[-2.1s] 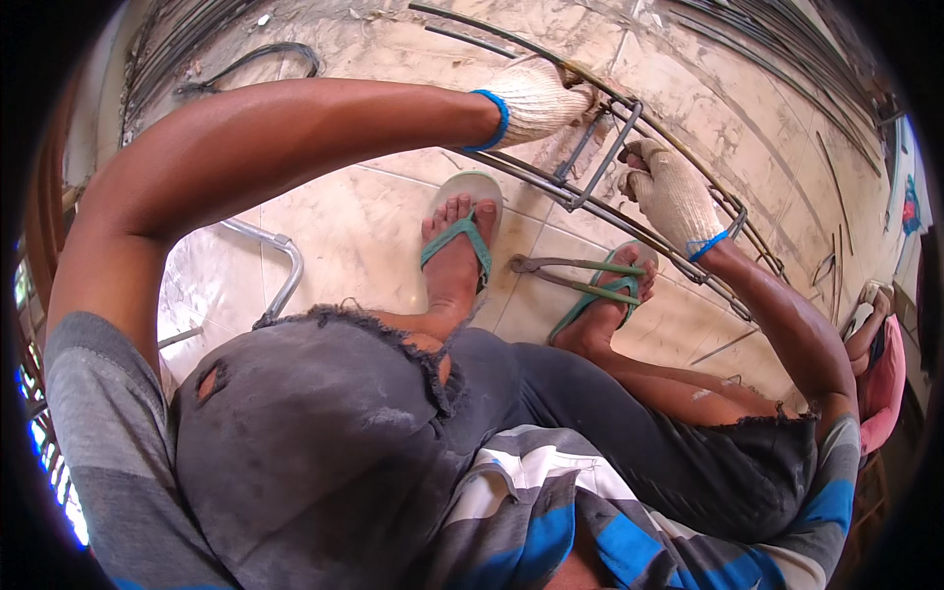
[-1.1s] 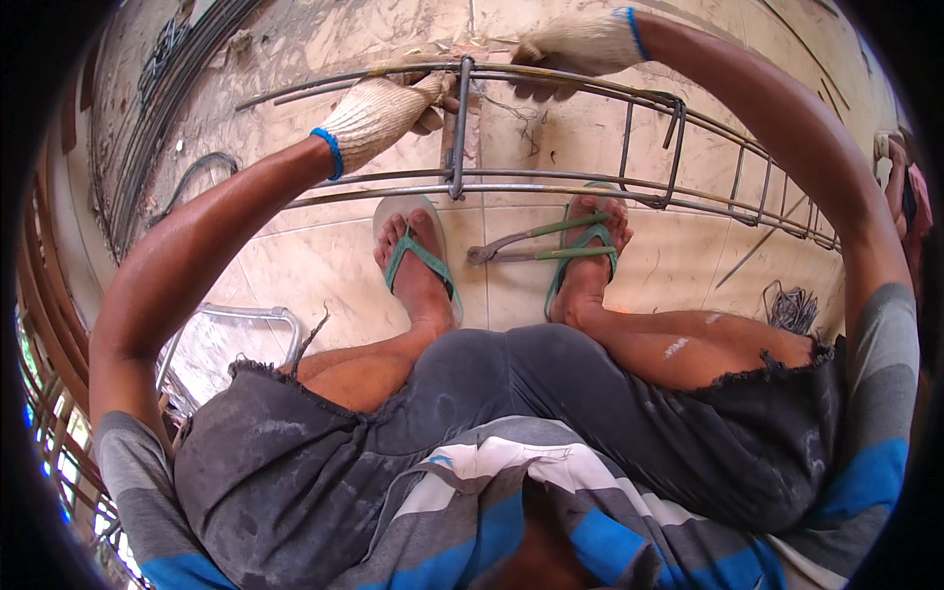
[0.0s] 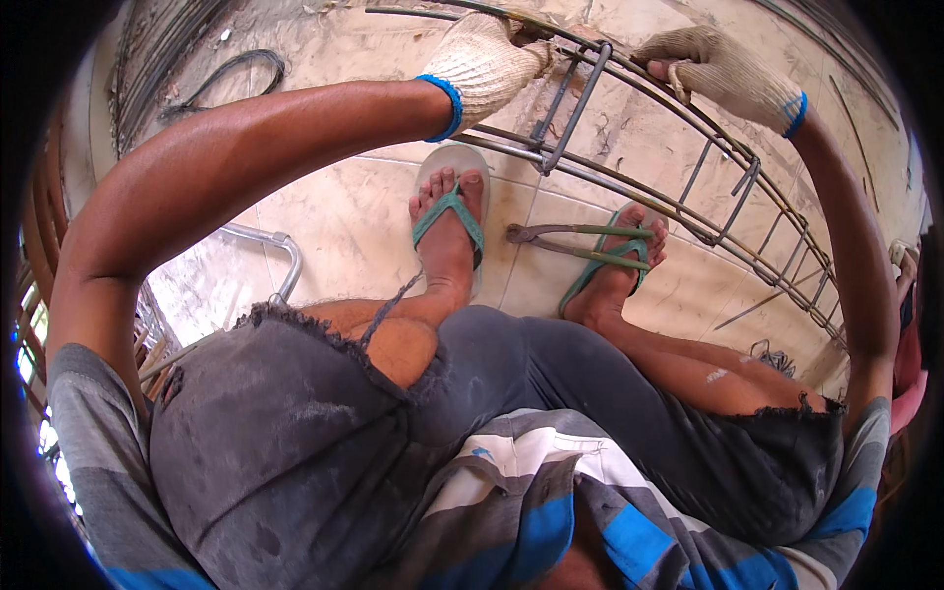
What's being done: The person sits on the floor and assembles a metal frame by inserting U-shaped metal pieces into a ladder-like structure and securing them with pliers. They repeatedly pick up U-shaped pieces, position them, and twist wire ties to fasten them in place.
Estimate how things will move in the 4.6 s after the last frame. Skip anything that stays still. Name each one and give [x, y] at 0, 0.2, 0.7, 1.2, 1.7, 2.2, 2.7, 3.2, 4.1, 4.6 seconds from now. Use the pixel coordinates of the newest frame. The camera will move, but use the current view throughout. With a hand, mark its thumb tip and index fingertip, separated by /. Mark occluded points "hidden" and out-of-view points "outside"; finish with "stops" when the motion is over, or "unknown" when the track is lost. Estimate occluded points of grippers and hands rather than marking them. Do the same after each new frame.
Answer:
thin tie wire: [617, 53] [602, 44] [601, 51] [610, 48] [591, 53] [604, 55] [587, 51] [594, 47] [564, 48] [579, 43]
left hand: [555, 54]/[537, 54] [560, 49]/[548, 53] [564, 46]/[568, 54] [569, 57]/[548, 61] [570, 61]/[550, 58] [574, 61]/[568, 63] [567, 66]/[567, 50] [568, 72]/[565, 60] [551, 71]/[541, 56] [563, 54]/[556, 44]
right hand: [654, 68]/[642, 56] [659, 55]/[626, 48] [640, 53]/[622, 49] [646, 58]/[625, 61] [640, 51]/[620, 66] [652, 61]/[635, 73] [647, 78]/[606, 75] [653, 62]/[637, 53] [596, 52]/[571, 32] [607, 47]/[591, 34]

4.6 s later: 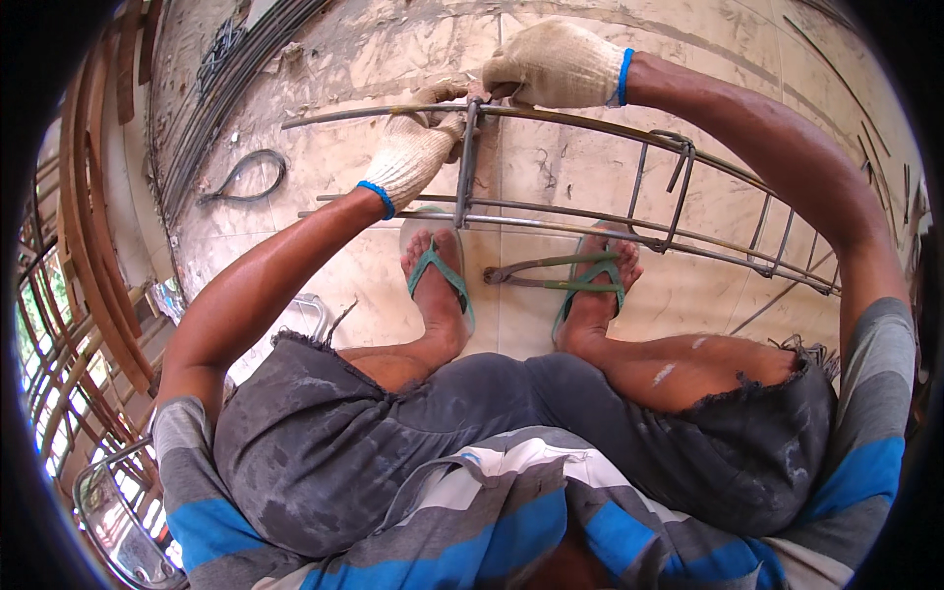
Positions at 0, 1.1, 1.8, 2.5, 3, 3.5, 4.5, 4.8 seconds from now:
green-handled pliers: [547, 274] [532, 298] [523, 283] [559, 67] [547, 73] [552, 76] [544, 83] [566, 103]
ladder-like rebar frame: [662, 192] [658, 187] [735, 212] [659, 194] stops
thin tie wire: [481, 97] hidden hidden [507, 106] [512, 102] [510, 106] [496, 117] [491, 124]
left hand: [472, 112]/[473, 100] [471, 115]/[468, 123] [435, 98]/[452, 99] [488, 160]/[463, 156] [489, 166]/[465, 136] [494, 142]/[472, 111] [488, 144]/[472, 111] [483, 153]/[472, 113]
right hand: [514, 88]/[495, 82] [547, 304]/[516, 277] [588, 312]/[566, 287] [623, 61]/[562, 32] [583, 39]/[542, 27] [583, 43]/[570, 34] [585, 76]/[583, 57] [588, 104]/[594, 111]

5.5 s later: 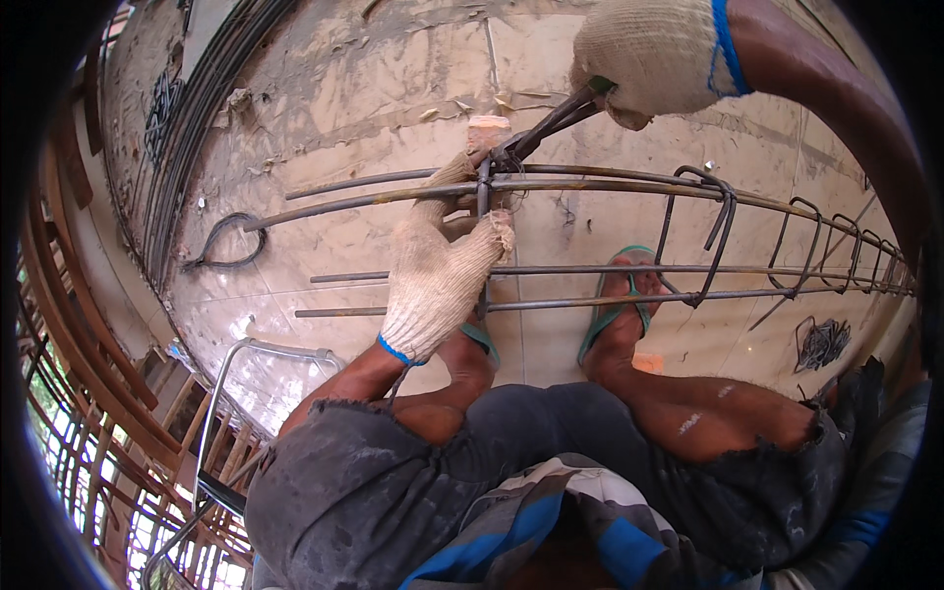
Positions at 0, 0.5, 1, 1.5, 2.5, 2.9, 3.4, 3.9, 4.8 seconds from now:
green-handled pliers: [562, 115] [559, 106] [556, 112] [559, 113] [596, 117] [576, 125] [556, 99] [479, 68] [575, 118]
thin tie wire: [499, 168] [507, 165] [507, 171] [509, 171] [501, 159] [484, 180] [498, 163] stops
left hand: [503, 219]/[478, 162] [510, 220]/[478, 165] [506, 220]/[478, 167] [504, 224]/[475, 170] [490, 127]/[485, 87] [563, 135]/[538, 138] [461, 159]/[435, 110] [446, 223]/[440, 168] [496, 225]/[465, 132]
right hand: [646, 122]/[644, 118] [641, 112]/[611, 97] [629, 109]/[619, 96] [632, 117]/[643, 107] [657, 138]/[640, 121] [645, 125]/[608, 98] [595, 67]/[589, 39] [600, 84]/[596, 54] [650, 123]/[640, 113]

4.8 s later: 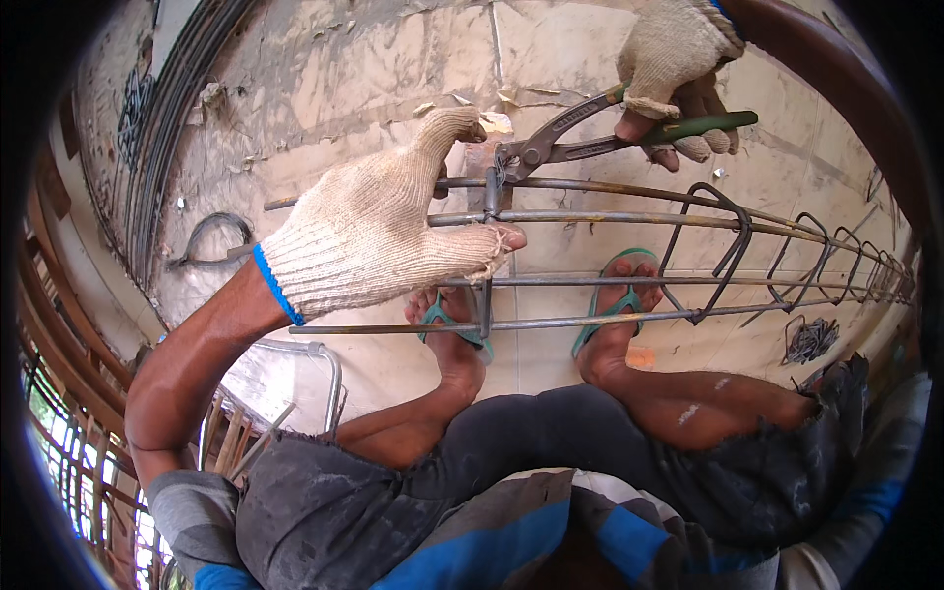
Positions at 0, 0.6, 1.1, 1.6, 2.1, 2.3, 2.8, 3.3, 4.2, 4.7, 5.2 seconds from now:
green-handled pliers: [593, 130] [605, 107] [614, 98] [611, 96] [623, 84] [614, 86] [646, 111] [624, 106] [630, 103] [610, 104] [594, 92]
left hand: [502, 249]/[466, 136] [594, 135]/[563, 108] [630, 193]/[588, 112] [636, 155]/[590, 124] [669, 159]/[615, 132] [664, 145]/[617, 137] [658, 176]/[614, 122] [650, 170]/[624, 105] [654, 179]/[602, 143] [638, 130]/[610, 134] [633, 133]/[600, 127]
right hand: [677, 148]/[664, 129] [690, 119]/[643, 66] [682, 123]/[693, 103] [651, 77]/[610, 27] [702, 129]/[666, 90] [654, 82]/[624, 39] [710, 139]/[702, 115] [687, 120]/[658, 102] [669, 123]/[691, 133] [669, 125]/[607, 36] [632, 82]/[623, 49]

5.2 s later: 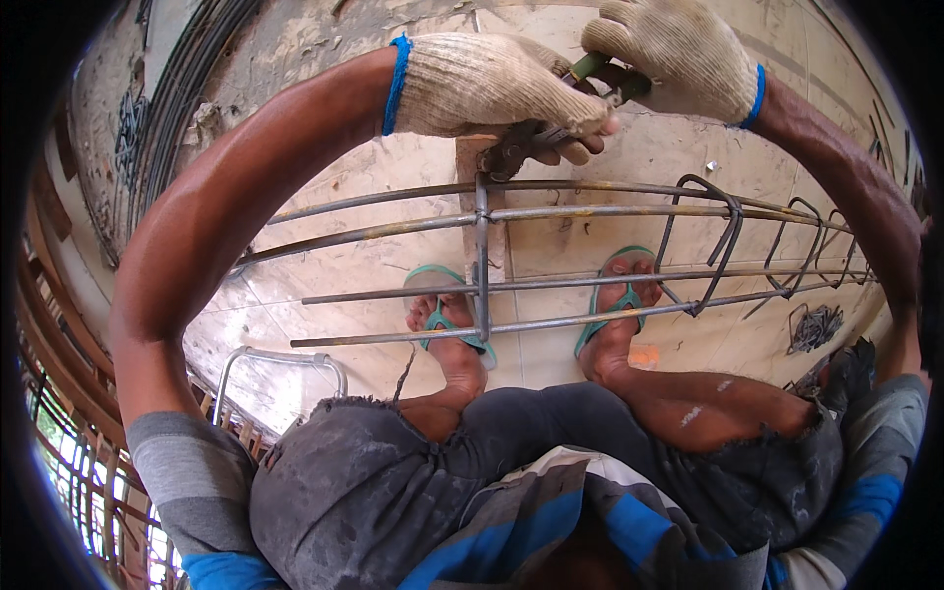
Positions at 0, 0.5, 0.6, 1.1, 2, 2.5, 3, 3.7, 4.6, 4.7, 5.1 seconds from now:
green-handled pliers: [575, 91] [632, 100] [611, 70] outside [406, 74] [365, 39] [376, 265] [483, 170] [500, 236] [497, 224] [570, 323]
left hand: [615, 129]/[585, 125] [690, 168]/[645, 143] [670, 119]/[664, 72] unknown
right hand: [613, 78]/[602, 46] [704, 144]/[673, 91] [689, 108]/[634, 34] [628, 11]/outside [587, 254]/[385, 80] [565, 169]/outside [564, 325]/[434, 236] [534, 292]/[498, 188] [530, 334]/[485, 211] [533, 322]/[492, 204] [620, 398]/[549, 316]

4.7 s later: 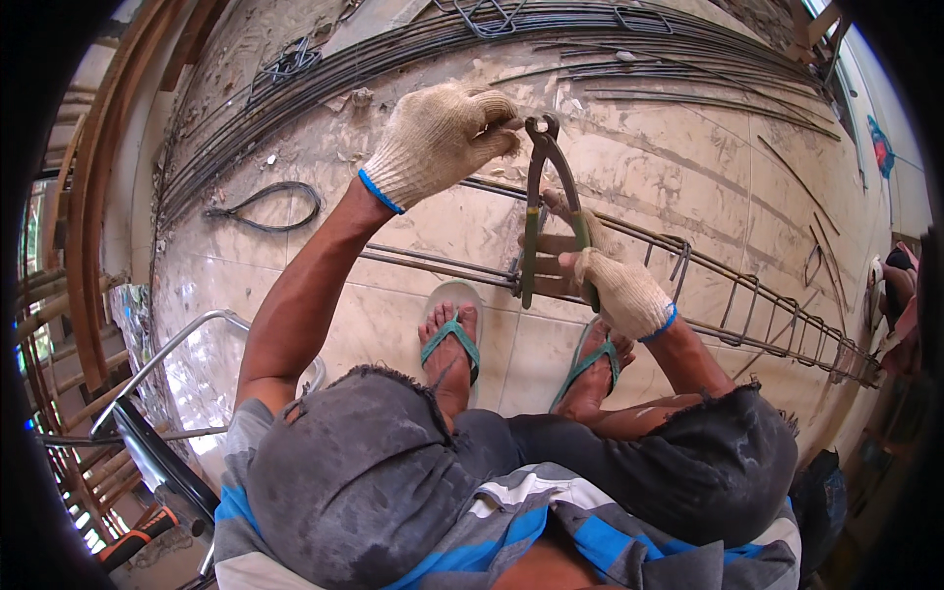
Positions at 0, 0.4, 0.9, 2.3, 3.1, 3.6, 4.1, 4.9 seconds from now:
green-handled pliers: [553, 211] [588, 267] [543, 352] [555, 323] stops
left hand: [509, 141]/[510, 120] [419, 66]/[429, 62] [430, 143]/[437, 116] [512, 238]/[502, 226] [532, 230]/[501, 231] [501, 235]/[488, 229] [533, 250]/[574, 194] [552, 268]/[533, 250]
right hand: [566, 262]/[550, 206] [623, 305]/[570, 276] [567, 366]/[552, 344] [656, 246]/[631, 254] [679, 243]/[639, 251] [686, 247]/[645, 251] [687, 246]/[645, 253] [684, 258]/[648, 261]

